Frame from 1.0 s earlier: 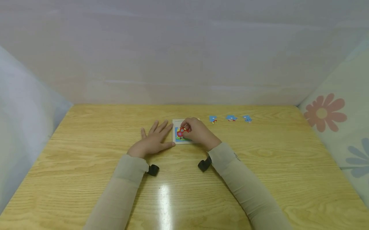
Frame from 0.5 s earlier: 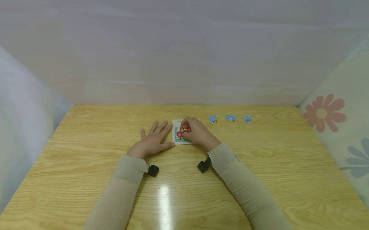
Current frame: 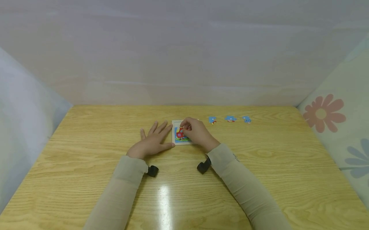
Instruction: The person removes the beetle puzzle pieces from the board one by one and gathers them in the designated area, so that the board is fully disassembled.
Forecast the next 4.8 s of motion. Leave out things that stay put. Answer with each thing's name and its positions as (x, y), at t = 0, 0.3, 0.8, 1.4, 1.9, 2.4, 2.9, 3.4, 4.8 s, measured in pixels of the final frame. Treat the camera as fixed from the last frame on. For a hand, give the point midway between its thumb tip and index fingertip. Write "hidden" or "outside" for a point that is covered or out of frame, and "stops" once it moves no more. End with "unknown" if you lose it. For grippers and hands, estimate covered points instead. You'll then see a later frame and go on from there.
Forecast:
blue, yellow and red puzzle piece: (179, 132) (179, 132) (180, 130) (185, 128) (197, 127) (208, 128) (214, 129) (214, 132) (217, 131)
right hand: (177, 129) (176, 128) (178, 126) (183, 125) (196, 125) (206, 126) (212, 127) (212, 129) (209, 126)

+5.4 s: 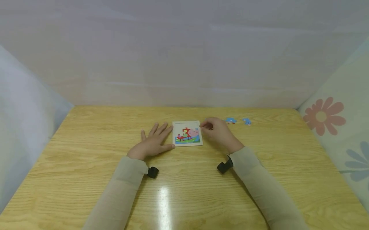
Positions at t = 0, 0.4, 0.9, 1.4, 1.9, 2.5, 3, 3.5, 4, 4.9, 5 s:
red and yellow puzzle piece: (187, 132) (187, 132) (187, 132) (186, 132) (186, 131) (187, 131) (187, 131) (187, 131) (187, 131) (197, 125) (198, 125)
right hand: (196, 129) (188, 131) (184, 132) (184, 132) (184, 132) (184, 131) (185, 129) (185, 129) (185, 127) (195, 120) (196, 120)

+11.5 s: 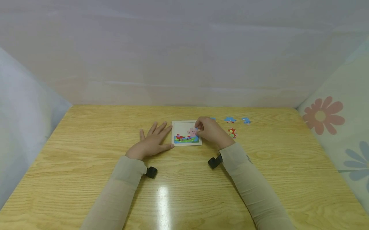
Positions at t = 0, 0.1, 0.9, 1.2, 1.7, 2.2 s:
pink puzzle piece: (193, 132) (193, 132) (192, 131) (193, 129) (196, 127) (207, 126)
right hand: (191, 131) (191, 131) (191, 128) (191, 127) (195, 124) (206, 122)

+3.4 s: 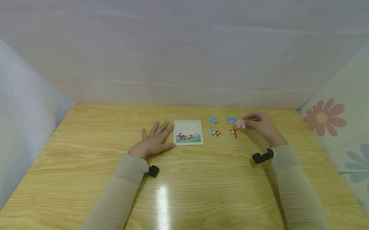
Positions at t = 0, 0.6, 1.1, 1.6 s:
pink puzzle piece: (240, 124) (249, 130) stops
right hand: (239, 120) (247, 125) (248, 127) (249, 129)

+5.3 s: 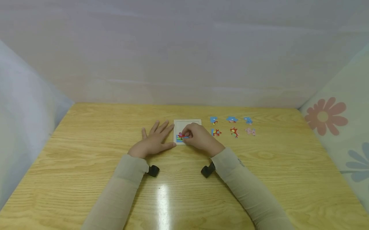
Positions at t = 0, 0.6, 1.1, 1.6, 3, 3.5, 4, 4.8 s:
blue, green and magenta corner puzzle piece: (180, 137) (180, 137) (180, 137) (181, 137) (188, 133) (203, 134) (213, 138) (219, 146)
right hand: (178, 138) (178, 138) (178, 138) (179, 137) (186, 130) (201, 131) (211, 135) (216, 143)

